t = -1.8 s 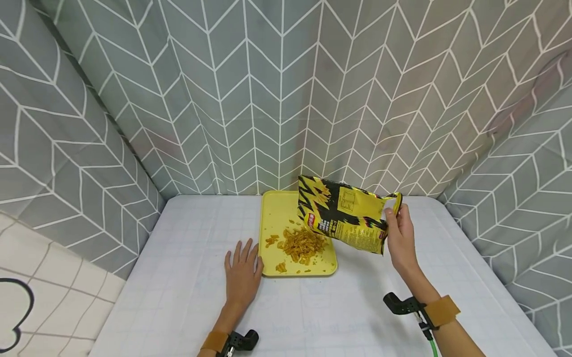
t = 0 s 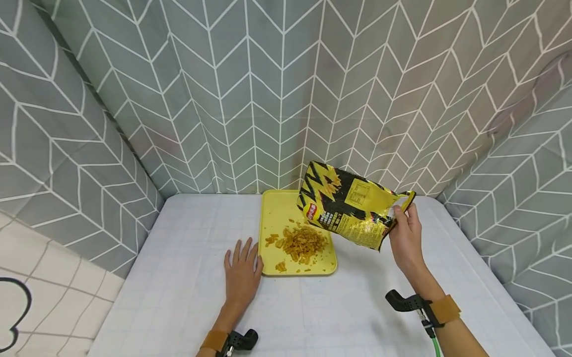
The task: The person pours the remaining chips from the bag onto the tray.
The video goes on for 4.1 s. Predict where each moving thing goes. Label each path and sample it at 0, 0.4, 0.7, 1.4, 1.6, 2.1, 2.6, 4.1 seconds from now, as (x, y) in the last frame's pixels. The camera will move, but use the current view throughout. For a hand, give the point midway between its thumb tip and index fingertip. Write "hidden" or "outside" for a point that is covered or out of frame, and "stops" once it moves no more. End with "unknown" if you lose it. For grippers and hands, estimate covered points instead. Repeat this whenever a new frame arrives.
yellow and black chip bag: (350, 205) (351, 208) (347, 216) (346, 219) (348, 212) (349, 213) (347, 218) (350, 204)

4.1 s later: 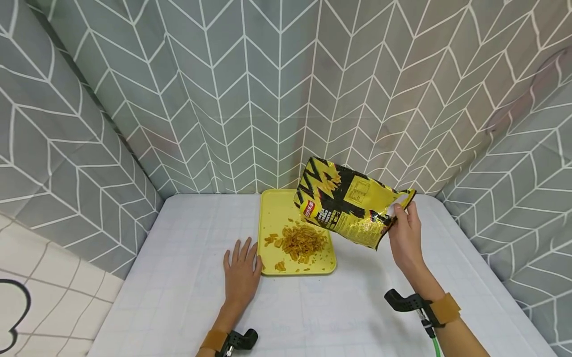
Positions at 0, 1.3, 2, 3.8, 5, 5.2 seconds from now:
yellow and black chip bag: (349, 203) (343, 216) (348, 206) (348, 219) (342, 209) (342, 217)

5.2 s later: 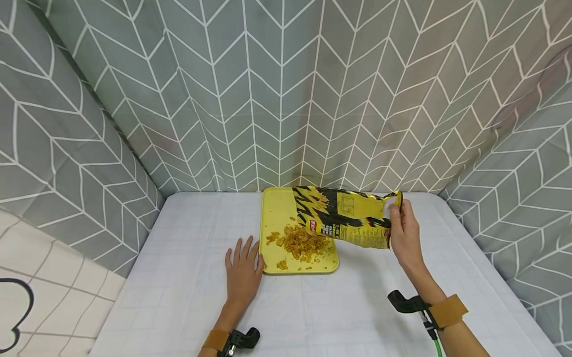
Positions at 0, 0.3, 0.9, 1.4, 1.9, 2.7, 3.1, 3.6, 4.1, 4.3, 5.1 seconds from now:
yellow and black chip bag: (345, 216) (347, 216) (347, 208) (350, 204) (356, 194) (346, 207) (348, 207) (348, 206) (348, 217) (354, 203) (350, 212)
right hand: (390, 207) (394, 206) (394, 202) (398, 200) (401, 199) (393, 204) (394, 204) (397, 204) (396, 205) (399, 202) (396, 206)

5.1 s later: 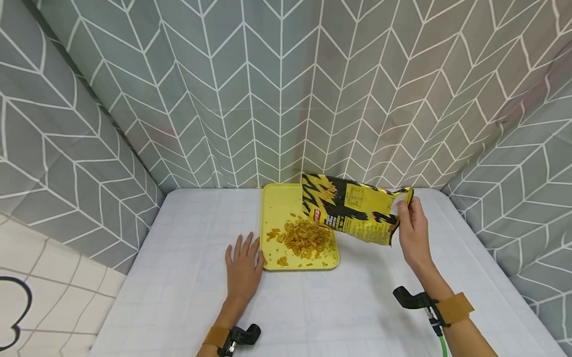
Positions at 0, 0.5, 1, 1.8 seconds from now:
yellow and black chip bag: (351, 208) (355, 212) (366, 211) (371, 218)
right hand: (398, 203) (400, 206) (410, 213) (402, 235)

